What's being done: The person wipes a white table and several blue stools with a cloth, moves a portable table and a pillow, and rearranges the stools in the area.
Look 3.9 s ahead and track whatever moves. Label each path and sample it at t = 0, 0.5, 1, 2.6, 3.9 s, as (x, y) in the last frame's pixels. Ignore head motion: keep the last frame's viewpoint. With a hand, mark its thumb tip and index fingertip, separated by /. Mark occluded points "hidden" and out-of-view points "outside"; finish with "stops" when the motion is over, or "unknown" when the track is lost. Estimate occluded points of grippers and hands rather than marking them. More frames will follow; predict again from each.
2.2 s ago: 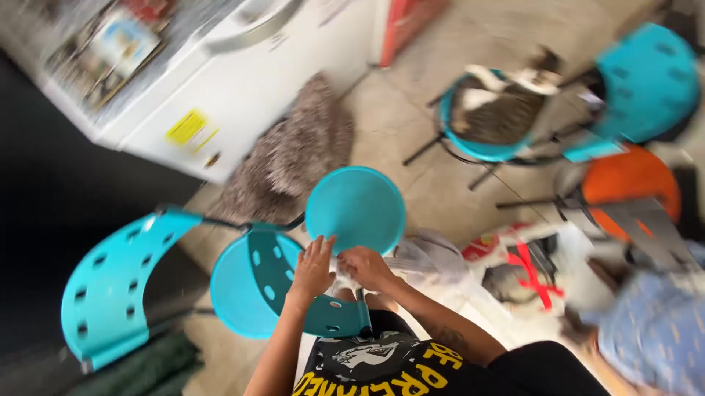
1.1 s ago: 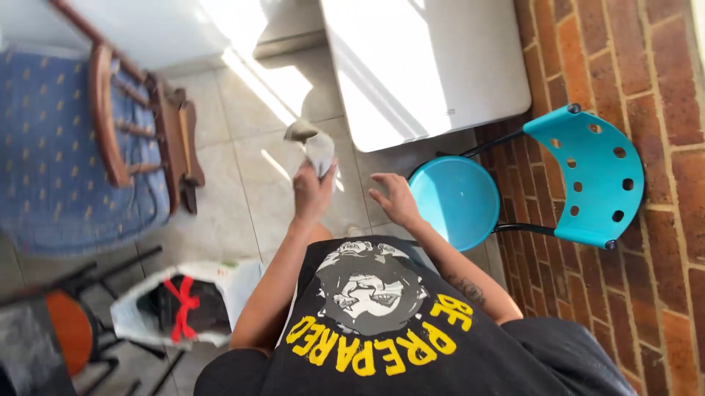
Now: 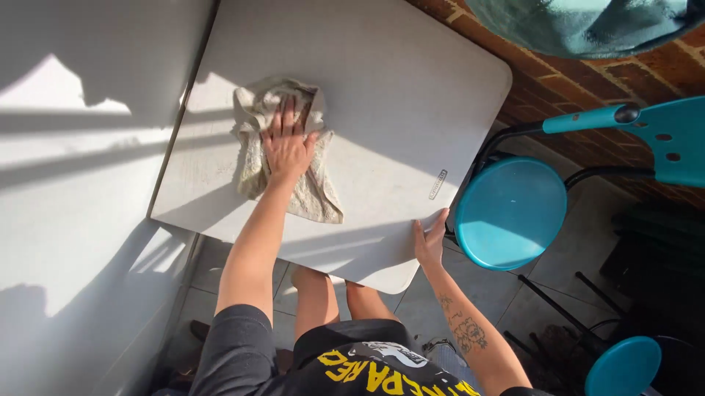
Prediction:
off-white cleaning cloth: (285, 148) (410, 116) (265, 191) (253, 179) hidden
left hand: (316, 129)/(304, 108) (449, 146)/(457, 119) (325, 230)/(307, 216) (277, 199)/(271, 173) unknown
right hand: (417, 218)/(449, 205) (421, 216)/(452, 206) (420, 269)/(430, 262) (417, 310)/(406, 295) (442, 293)/(444, 283)

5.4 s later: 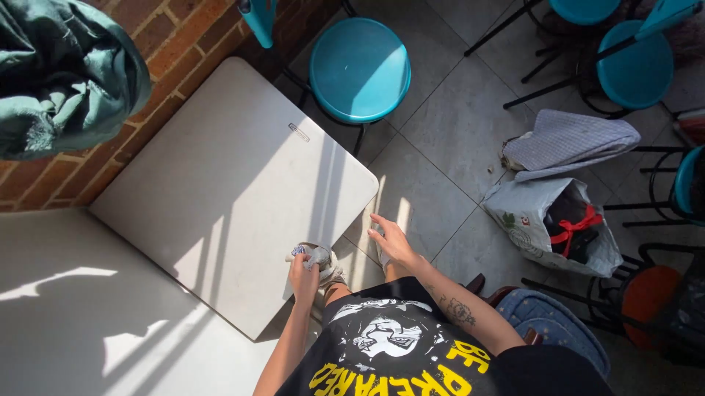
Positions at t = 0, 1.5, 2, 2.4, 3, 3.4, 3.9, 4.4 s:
off-white cleaning cloth: (319, 263) (434, 76) (499, 82) (540, 104) (540, 66) (552, 49) (550, 55) (550, 55)
blue stool with backrest: (359, 69) (402, 57) (480, 64) (523, 92) (537, 78) (544, 71) stops
left hand: (315, 268)/(312, 260) outside outside outside outside (594, 15)/(607, 15) (566, 59)/(574, 71) (470, 94)/(465, 108)
right hand: (365, 230)/(368, 213) (491, 45)/(487, 30) (571, 59)/(577, 46) (615, 84)/(625, 76) (610, 32)/(614, 35) outside/(631, 4) (576, 56)/(583, 79) (422, 85)/(407, 94)

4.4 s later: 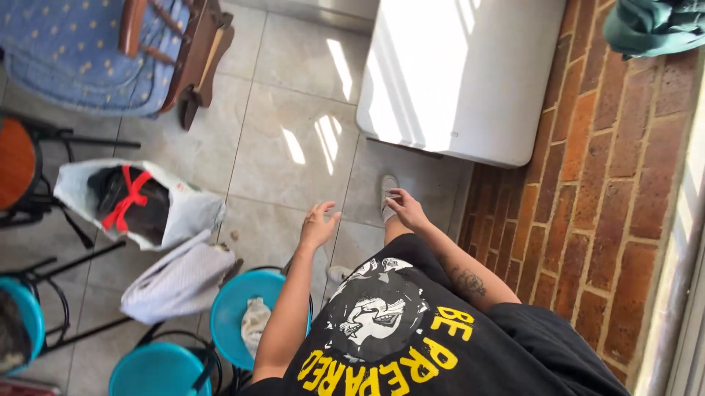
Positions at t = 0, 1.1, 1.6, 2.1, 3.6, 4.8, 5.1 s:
white folding table: (463, 72) (467, 39) (450, 50) (401, 34) (187, 45) (236, 81) (246, 83)
left hand: (338, 213)/(333, 204) (388, 78)/(373, 87) (372, 90)/(356, 105) (302, 64)/(299, 82) (190, 114)/(183, 122) (197, 37)/(173, 39) (216, 45)/(186, 41)
right hand: (384, 198)/(388, 191) (503, 122)/(484, 136) (511, 127)/(492, 143) (471, 96)/(467, 111) (290, 59)/(289, 48) (331, 98)/(336, 98) (335, 87)/(337, 86)

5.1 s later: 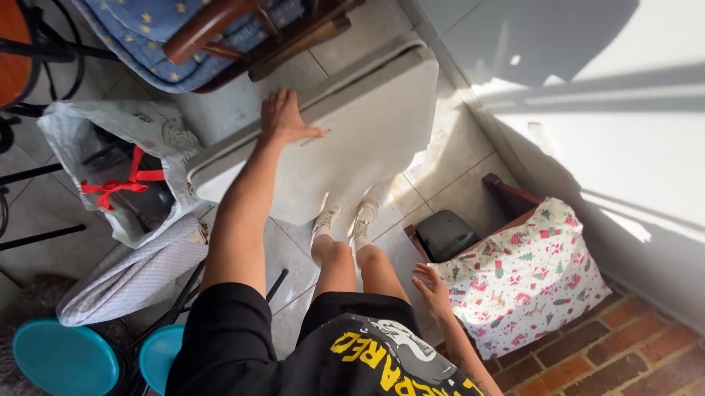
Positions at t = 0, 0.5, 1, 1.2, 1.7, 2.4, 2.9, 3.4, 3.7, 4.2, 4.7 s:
white folding table: (331, 137) (325, 68) (328, 62) (332, 62) (322, 45) stops
Christmas-print pillow: (523, 280) (523, 280) (523, 280) (523, 280) (523, 280) (525, 280) (528, 290) (526, 295) (522, 294) (532, 306) (532, 314)
dark wooden stool: (496, 220) (496, 220) (496, 220) (496, 220) (496, 220) hidden hidden hidden hidden (519, 327) (394, 239)
black and blue portable speaker: (446, 235) (446, 235) (446, 235) (446, 235) (446, 235) (446, 235) (446, 235) (446, 235) (446, 235) (446, 235) (522, 264)
left hand: (324, 130)/(294, 89) (336, 59)/(297, 27) (322, 58)/(287, 5) (317, 62)/outside (404, 151)/(422, 119) (555, 236)/(565, 217) (560, 257)/(576, 231) (554, 258)/(570, 230) (555, 259)/(570, 232) (547, 245)/(558, 229) (573, 296)/(569, 282)
right hand: (412, 274)/(415, 261) (427, 245)/(432, 231) (377, 185)/(385, 174) (380, 195)/(390, 185) (402, 288)/(412, 282) (472, 299)/(450, 308) (487, 311)/(459, 320) (493, 313)/(462, 322) (480, 308)/(451, 318) (546, 286)/(531, 306) (561, 271)/(550, 286)

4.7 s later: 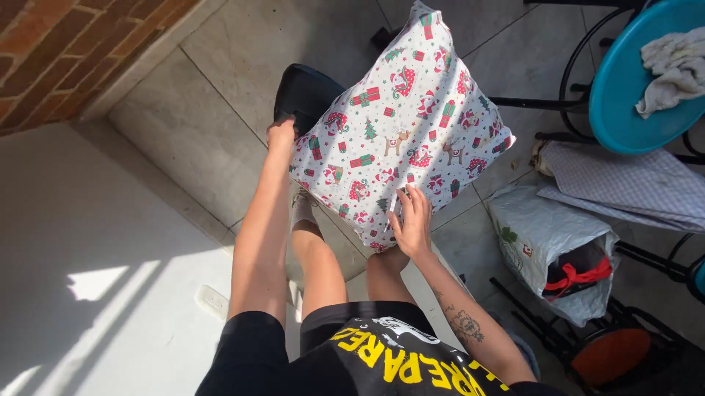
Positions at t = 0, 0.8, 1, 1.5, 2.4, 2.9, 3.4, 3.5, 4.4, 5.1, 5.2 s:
off-white cleaning cloth: (674, 70) (674, 70) (674, 70) (674, 70) (674, 70) outside outside outside outside outside outside
Christmas-print pillow: (399, 132) (426, 144) (469, 183) (385, 97) stops
black and blue portable speaker: (307, 97) (298, 34) (347, 81) outside outside outside outside outside outside outside outside
left hand: (292, 114)/(288, 121) (309, 26)/(276, 32) (356, 70)/(325, 81) outside/(676, 390) outside outside outside outside outside outside outside
right hand: (389, 210)/(397, 189) (405, 259)/(427, 245) (465, 288)/(490, 273) outside outside outside outside outside outside outside outside

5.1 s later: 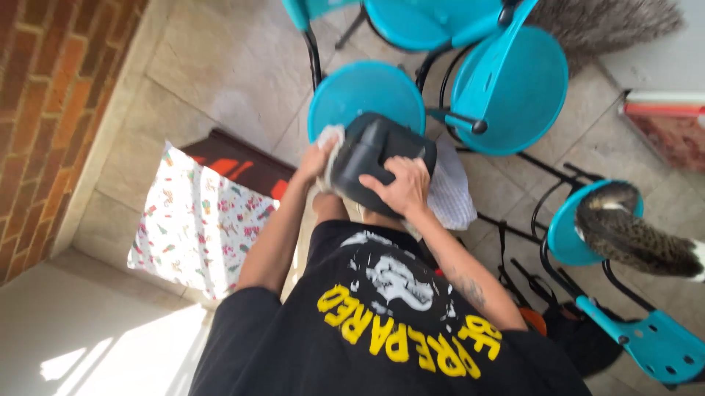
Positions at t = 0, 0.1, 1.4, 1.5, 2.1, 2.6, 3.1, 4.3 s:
off-white cleaning cloth: (329, 152) (335, 153) (353, 136) (362, 157) (366, 181) (273, 199) (318, 141) (346, 205)
black and blue portable speaker: (381, 165) (387, 174) (403, 203) (409, 181) (411, 168) (392, 201) (414, 255) (390, 160)
left hand: (340, 136)/(334, 141) (342, 147)/(339, 144) (392, 192)/(399, 165) (389, 236)/(402, 215) (378, 256)/(385, 236) (292, 236)/(283, 210) (354, 135)/(358, 116) (329, 171)/(343, 165)
right hand: (360, 184)/(389, 180) (366, 189)/(395, 188) (466, 174)/(402, 181) (458, 178)/(388, 154) (417, 155)/(389, 160) (384, 190)/(422, 211) (400, 258)/(439, 272) (398, 157)/(405, 183)

